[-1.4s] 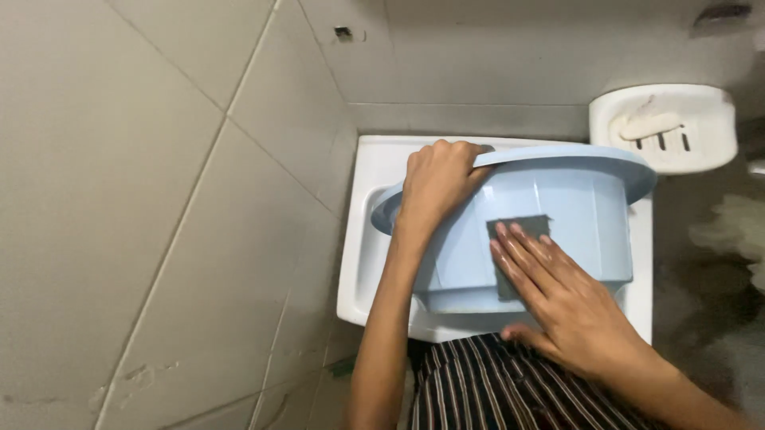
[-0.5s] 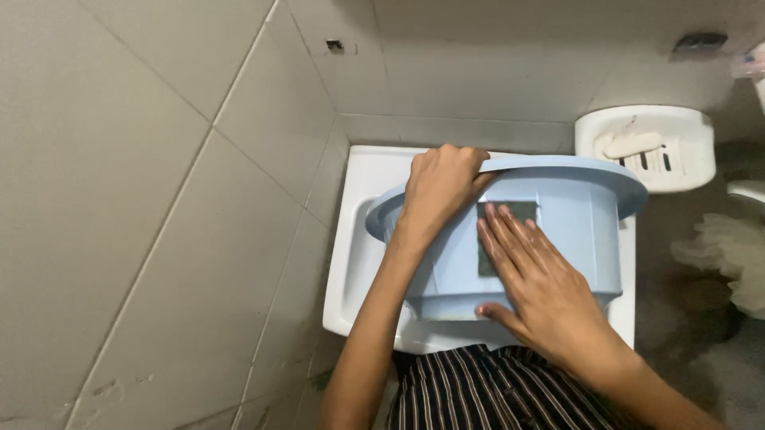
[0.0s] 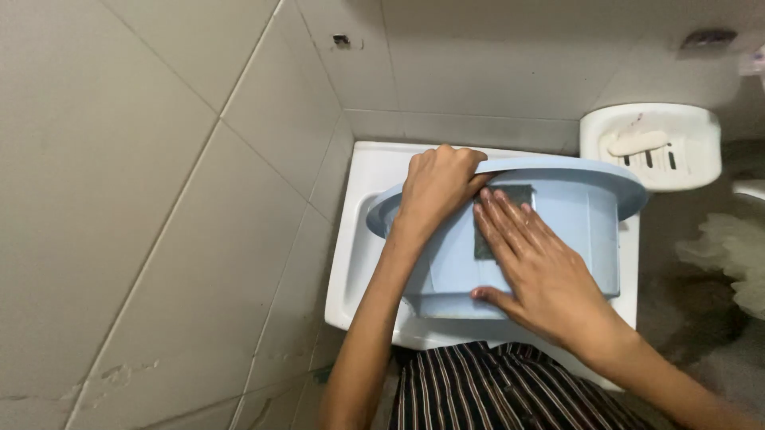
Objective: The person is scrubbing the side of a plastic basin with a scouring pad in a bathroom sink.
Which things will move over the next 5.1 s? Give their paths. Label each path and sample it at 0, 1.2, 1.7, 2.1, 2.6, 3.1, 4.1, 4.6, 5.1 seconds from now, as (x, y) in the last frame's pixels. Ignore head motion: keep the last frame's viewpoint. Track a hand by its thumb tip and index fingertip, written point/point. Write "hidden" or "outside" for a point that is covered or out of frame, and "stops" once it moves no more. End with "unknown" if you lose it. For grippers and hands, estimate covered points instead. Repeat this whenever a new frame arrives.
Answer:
dark green scouring pad: (503, 222) (518, 272) (492, 272) (500, 248) (498, 274) (513, 245) (511, 226) (505, 254) (502, 257)
left hand: (490, 177)/(477, 166) (487, 175)/(479, 160) (483, 179)/(480, 159) (495, 172)/(486, 161) (495, 173)/(481, 161) (500, 171)/(482, 158) (494, 168)/(480, 157) (490, 167)/(471, 157) (509, 159)/(481, 155)
right hand: (469, 296)/(481, 209) (492, 366)/(496, 256) (498, 305)/(471, 273) (503, 293)/(478, 251) (523, 325)/(478, 266) (511, 267)/(488, 237) (501, 234)/(495, 223) (511, 275)/(491, 248) (521, 291)/(490, 246)

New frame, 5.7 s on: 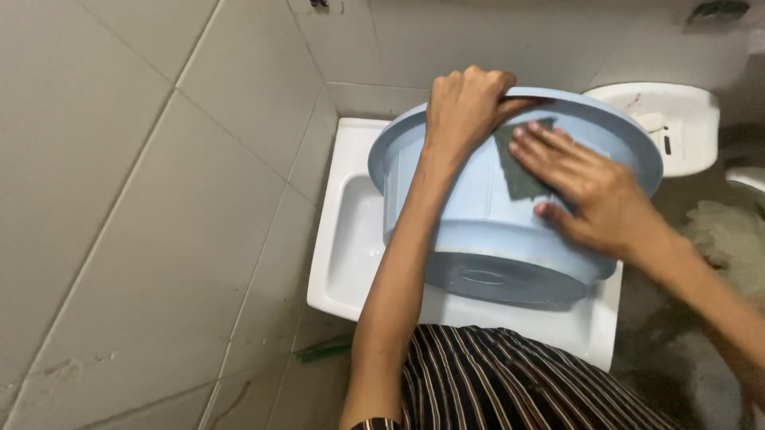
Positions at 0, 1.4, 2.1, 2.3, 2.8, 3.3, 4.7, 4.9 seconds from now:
dark green scouring pad: (528, 159) (511, 214) (528, 168) (527, 196) (545, 149) (548, 146) (518, 208) (548, 147)
right hand: (527, 212)/(508, 158) (538, 243)/(498, 199) (542, 211)/(518, 158) (551, 224)/(515, 172) (556, 193)/(528, 145) (554, 191)/(530, 143) (549, 265)/(512, 188) (569, 189)/(536, 146)

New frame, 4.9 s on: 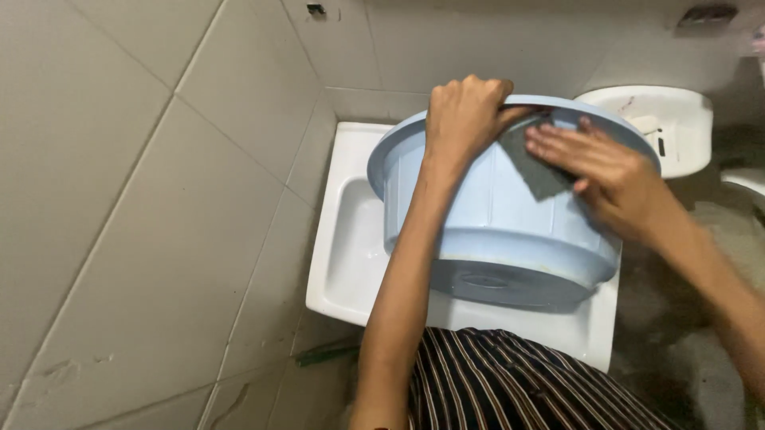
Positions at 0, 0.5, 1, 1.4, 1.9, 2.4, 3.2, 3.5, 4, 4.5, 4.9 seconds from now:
light blue plastic basin: (509, 201) (510, 199) (512, 200) (511, 200) (513, 203) (513, 203) (513, 200) (516, 201) (514, 202) (500, 219) (529, 231)
dark green scouring pad: (540, 155) (541, 153) (544, 158) (538, 161) (514, 214) (516, 214) (516, 214) (537, 172) (532, 202) (501, 211) (607, 168)
left hand: (540, 108)/(499, 105) (540, 106)/(501, 103) (537, 110)/(495, 109) (539, 111)/(493, 111) (539, 114)/(500, 108) (539, 114)/(498, 112) (542, 113)/(500, 111) (539, 110)/(499, 107) (527, 116)/(495, 111) (540, 150)/(516, 141) (541, 140)/(520, 138)
right hand: (563, 196)/(529, 154) (564, 184)/(524, 146) (571, 207)/(530, 156) (566, 212)/(520, 163) (553, 265)/(500, 198) (550, 249)/(503, 202) (540, 256)/(501, 203) (545, 211)/(517, 170) (533, 246)/(516, 194) (519, 237)/(501, 216) (650, 164)/(625, 160)

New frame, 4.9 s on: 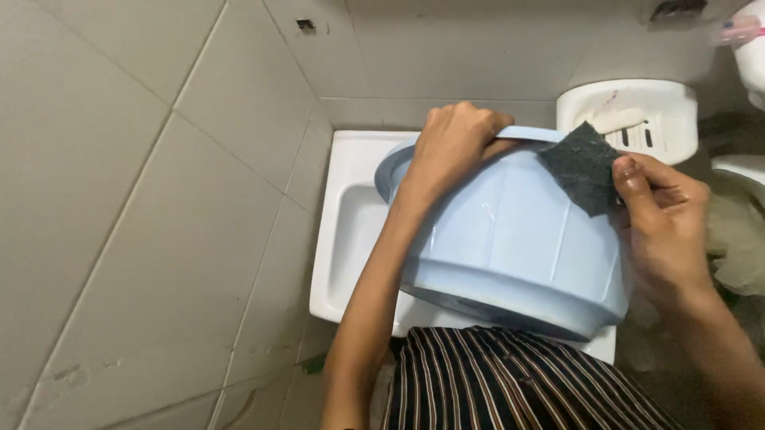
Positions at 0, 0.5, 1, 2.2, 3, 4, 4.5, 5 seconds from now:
dark green scouring pad: (585, 168) (495, 251) (502, 235) (493, 242) (493, 245) (509, 190) (526, 162) (511, 174)
left hand: (521, 141)/(501, 139) (513, 135)/(486, 130) (517, 139)/(485, 132) (509, 135)/(486, 128) (496, 132)/(477, 125) (503, 131)/(472, 133) (493, 128)/(472, 127) (497, 125)/(473, 119)
right hand: (625, 165)/(603, 160) (510, 284)/(483, 263) (522, 264)/(489, 238) (511, 313)/(478, 244) (529, 304)/(480, 236) (522, 246)/(496, 202) (539, 206)/(510, 179) (531, 226)/(501, 175)

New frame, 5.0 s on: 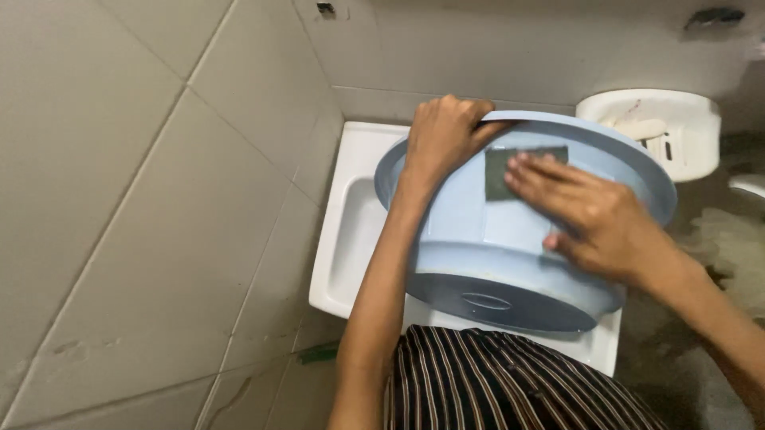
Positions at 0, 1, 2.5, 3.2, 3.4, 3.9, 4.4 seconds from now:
dark green scouring pad: (526, 173) (500, 233) (540, 150) (508, 214) (536, 161) (525, 158) (516, 174)
right hand: (544, 225)/(515, 174) (542, 293)/(491, 241) (558, 178)/(531, 161) (535, 238)/(506, 222) (553, 181)/(527, 168) (546, 177)/(518, 160) (537, 198)/(515, 174)

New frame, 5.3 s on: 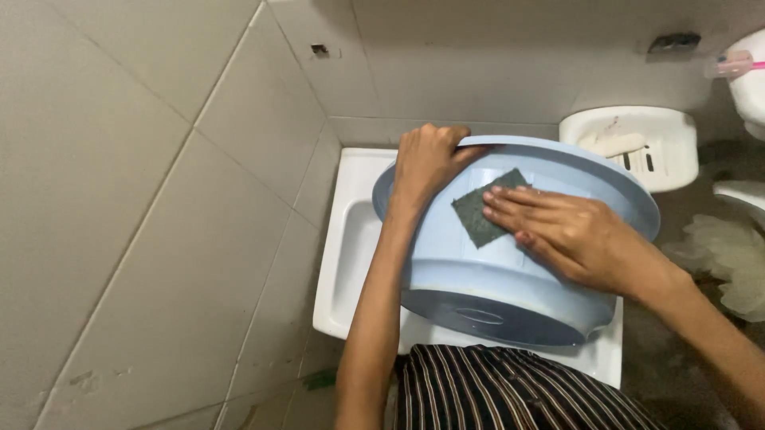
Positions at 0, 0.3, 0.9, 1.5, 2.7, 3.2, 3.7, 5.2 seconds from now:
dark green scouring pad: (495, 207) (505, 171) (491, 228) (492, 193) (501, 219) (504, 196) (499, 195) (494, 240)
left hand: (488, 150)/(463, 151) (488, 143)/(465, 145) (496, 153)/(470, 150) (494, 155)/(475, 147) (501, 160)/(483, 151) (503, 155)/(479, 151) (505, 152)/(487, 143) (501, 156)/(479, 149)
right hand: (521, 225)/(492, 202) (523, 198)/(500, 178) (517, 239)/(488, 218) (519, 214)/(492, 201) (525, 244)/(497, 231) (530, 213)/(510, 197) (515, 215)/(498, 201) (520, 256)/(493, 245)

